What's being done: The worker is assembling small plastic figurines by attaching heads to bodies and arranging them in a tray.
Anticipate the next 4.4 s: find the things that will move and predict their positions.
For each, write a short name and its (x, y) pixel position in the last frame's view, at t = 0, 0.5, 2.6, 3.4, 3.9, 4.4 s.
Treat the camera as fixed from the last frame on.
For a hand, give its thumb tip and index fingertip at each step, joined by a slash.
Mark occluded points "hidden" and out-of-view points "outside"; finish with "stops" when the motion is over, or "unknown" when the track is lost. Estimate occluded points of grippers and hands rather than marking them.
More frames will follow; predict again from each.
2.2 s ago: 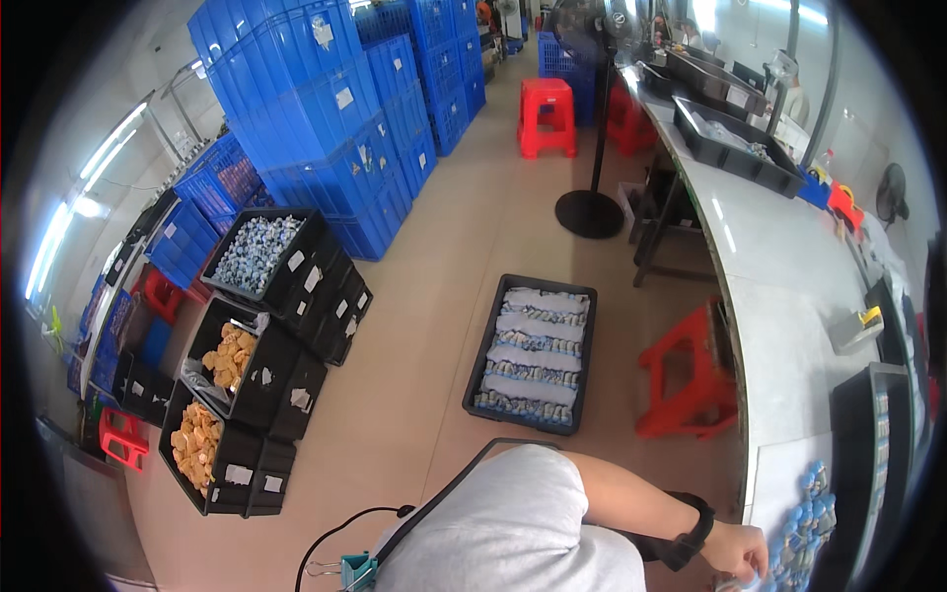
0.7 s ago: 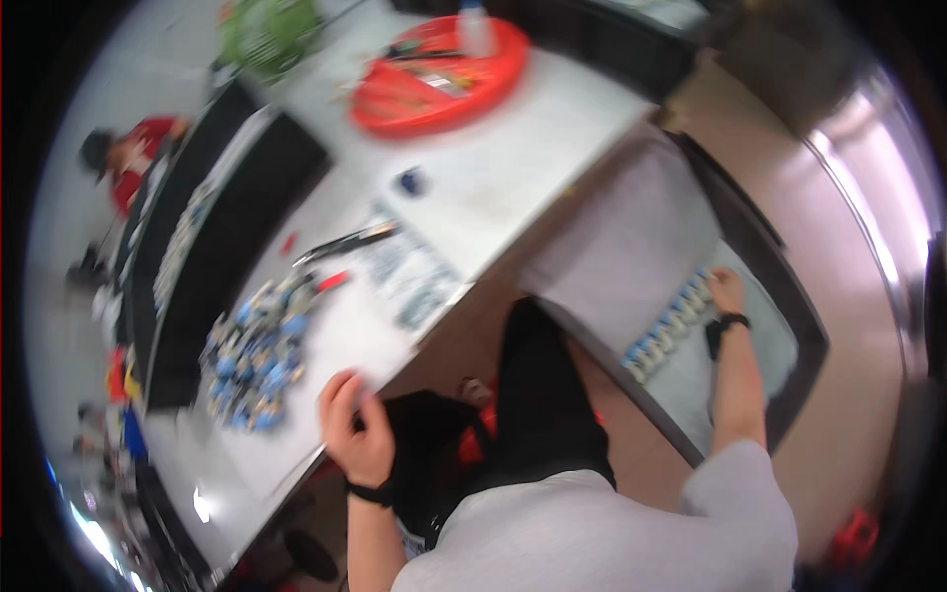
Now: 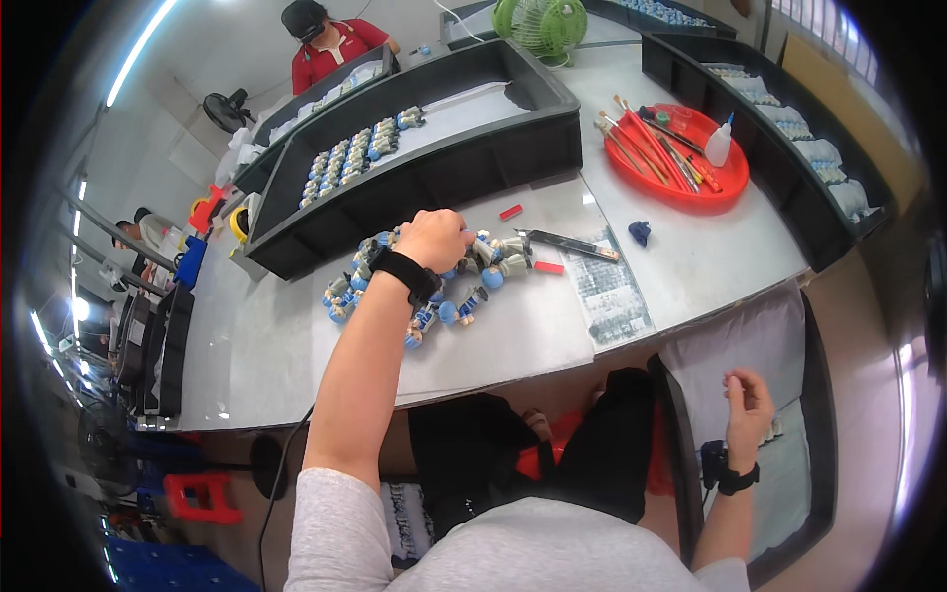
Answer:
blue-haired figurine: (505, 296) (534, 358) (541, 372) (538, 379) stops
left hand: (464, 243)/(454, 237) (514, 349)/(524, 320) (516, 358)/(534, 345) (517, 359)/(533, 354) (512, 355)/(532, 348) (520, 366)/(534, 351)
right hand: (735, 381)/(737, 371) (559, 386)/(550, 354) (564, 391)/(554, 379) (557, 398)/(550, 383) (553, 404)/(553, 376) (545, 415)/(549, 382)

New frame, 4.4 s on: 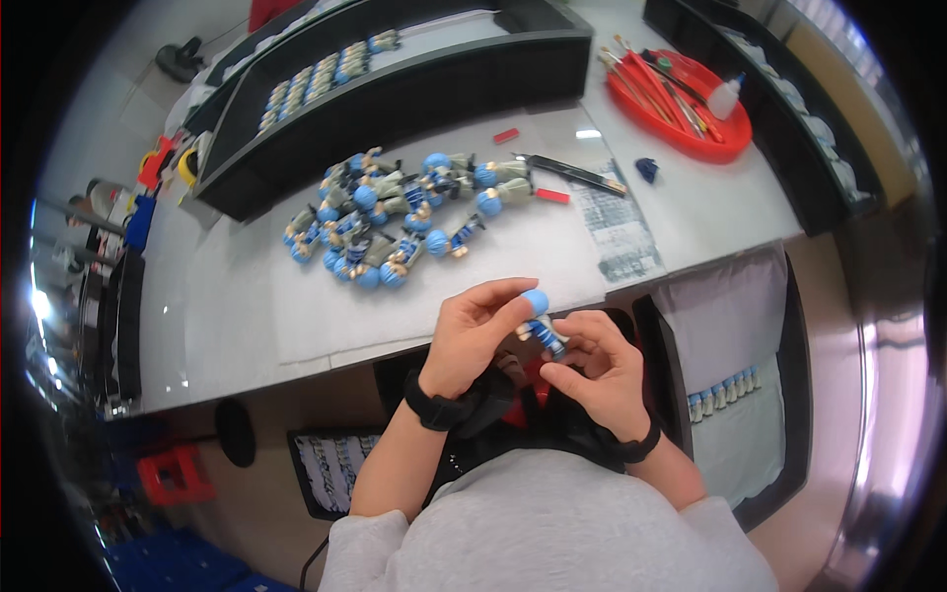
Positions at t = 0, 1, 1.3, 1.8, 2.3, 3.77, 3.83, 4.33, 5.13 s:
blue-haired figurine: (542, 321) (747, 374) (764, 368) stops
blue-haired figurine: (503, 194) (503, 194) (503, 194) (520, 204) (566, 321) (774, 359) stops
left hand: (524, 306)/(537, 289) (545, 292)/(551, 273) (548, 257)/(546, 240) (512, 229)/(500, 205) (544, 333)/(539, 282) (525, 266)/(526, 246) stops
right hand: (556, 361)/(560, 323) (753, 371)/(756, 370) (771, 365)/(781, 362) (731, 317)/(731, 303) (587, 354)/(572, 317) (768, 368)/(770, 365) (758, 373)/(758, 369) (683, 427)/(678, 414) (723, 388)/(732, 377)

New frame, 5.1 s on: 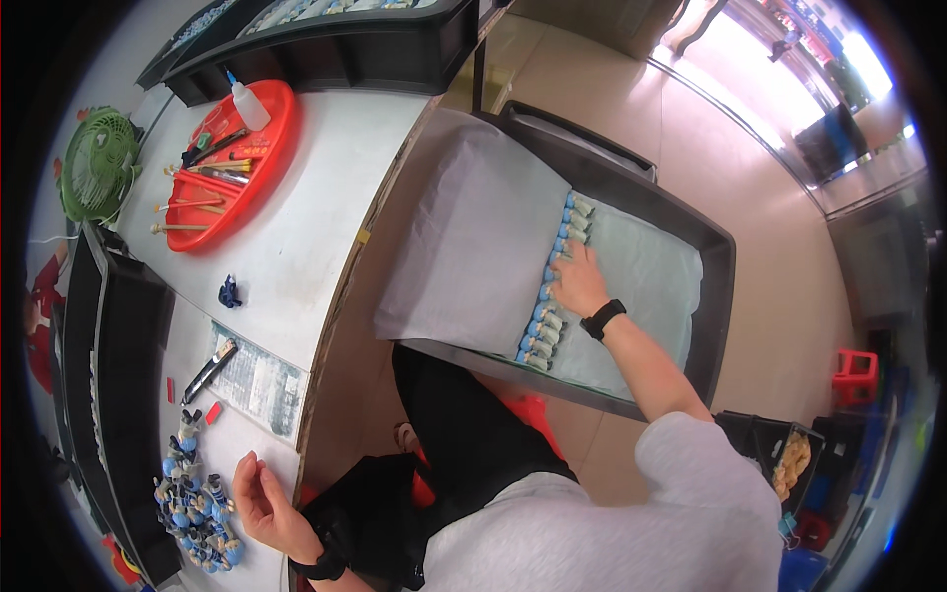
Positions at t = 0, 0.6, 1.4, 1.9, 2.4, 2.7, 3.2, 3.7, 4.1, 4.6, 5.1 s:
blue-haired figurine: (565, 247) (572, 247) (580, 248) (515, 315) (385, 443) (293, 528) (243, 508) (242, 498) (242, 496) (248, 493) (250, 478)
small red block: (213, 413) (213, 413) (213, 413) (213, 413) (213, 413) (213, 413) (213, 413) (209, 403) (238, 451) (234, 421) (231, 393)
right hand: (560, 279)/(557, 261) (569, 228)/(570, 211) (585, 254)/(588, 248) (581, 245)/(581, 235) (370, 409)/(351, 396) (310, 478)/(305, 472) (209, 314)/(201, 303) (218, 401)/(207, 390) (242, 454)/(236, 439) (253, 419)/(253, 415) (251, 370)/(254, 358)

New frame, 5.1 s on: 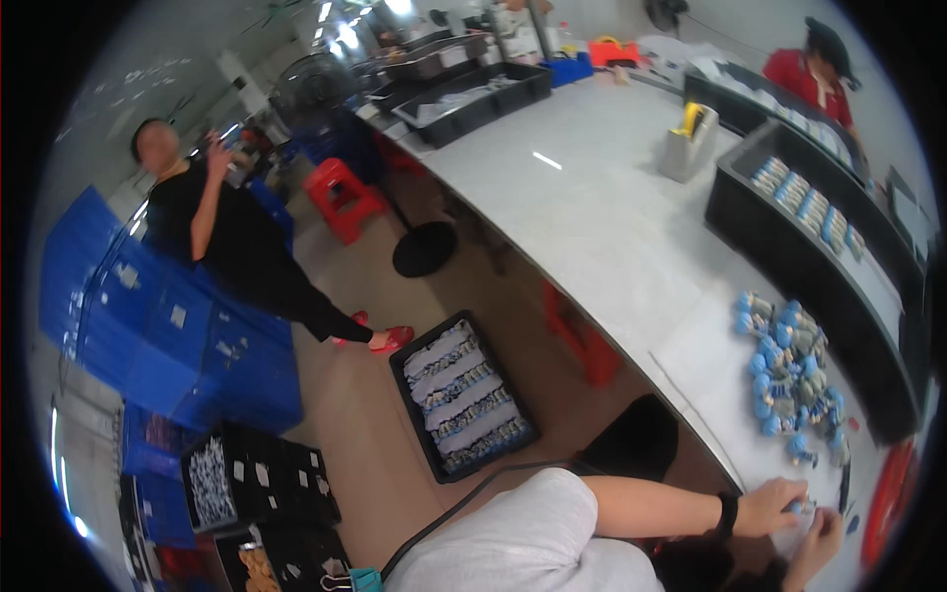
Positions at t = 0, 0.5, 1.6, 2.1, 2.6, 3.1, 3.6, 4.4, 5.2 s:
blue-haired figurine: (802, 508) (804, 504) outside hidden hidden hidden hidden hidden outside
blue-haired figurine: (839, 445) (839, 445) (839, 445) (839, 445) (839, 445) (848, 452) (837, 471) (798, 498) (765, 502)
left hand: (792, 520)/(794, 502) (783, 501)/(798, 487) (777, 472)/(787, 462) (775, 507)/(785, 498) (788, 511)/(793, 504) (791, 511)/(797, 505) (811, 483)/(815, 483) (788, 469)/(801, 468) (771, 488)/(786, 481)
right hand: (823, 514)/(824, 515) (833, 503)/(839, 495) outside outside (845, 497)/(860, 474) (849, 463)/(856, 461) (829, 484)/(841, 478) (781, 521)/(797, 508) (769, 532)/(771, 516)

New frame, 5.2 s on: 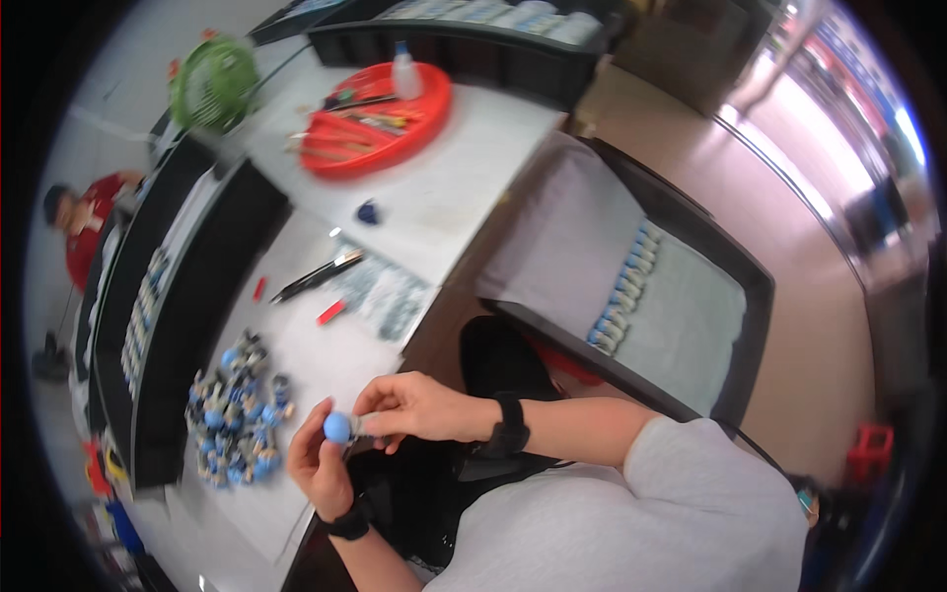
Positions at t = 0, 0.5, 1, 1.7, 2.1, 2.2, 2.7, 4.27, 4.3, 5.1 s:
blue-haired figurine: (348, 429) (678, 232) (671, 254) (646, 266) (652, 257) (647, 256) (658, 252) (661, 233) stops
left hand: (328, 434)/(320, 409) (314, 437)/(306, 417) (305, 440)/(297, 420) unknown
right hand: (371, 422)/(362, 410) (671, 239)/(673, 230) (658, 260)/(664, 251) (644, 271)/(645, 261) (646, 265)/(650, 254) (642, 265)/(646, 253) (652, 259)/(656, 248) (662, 241)/(658, 225) (663, 240)/(659, 224) (620, 363)/(607, 346)

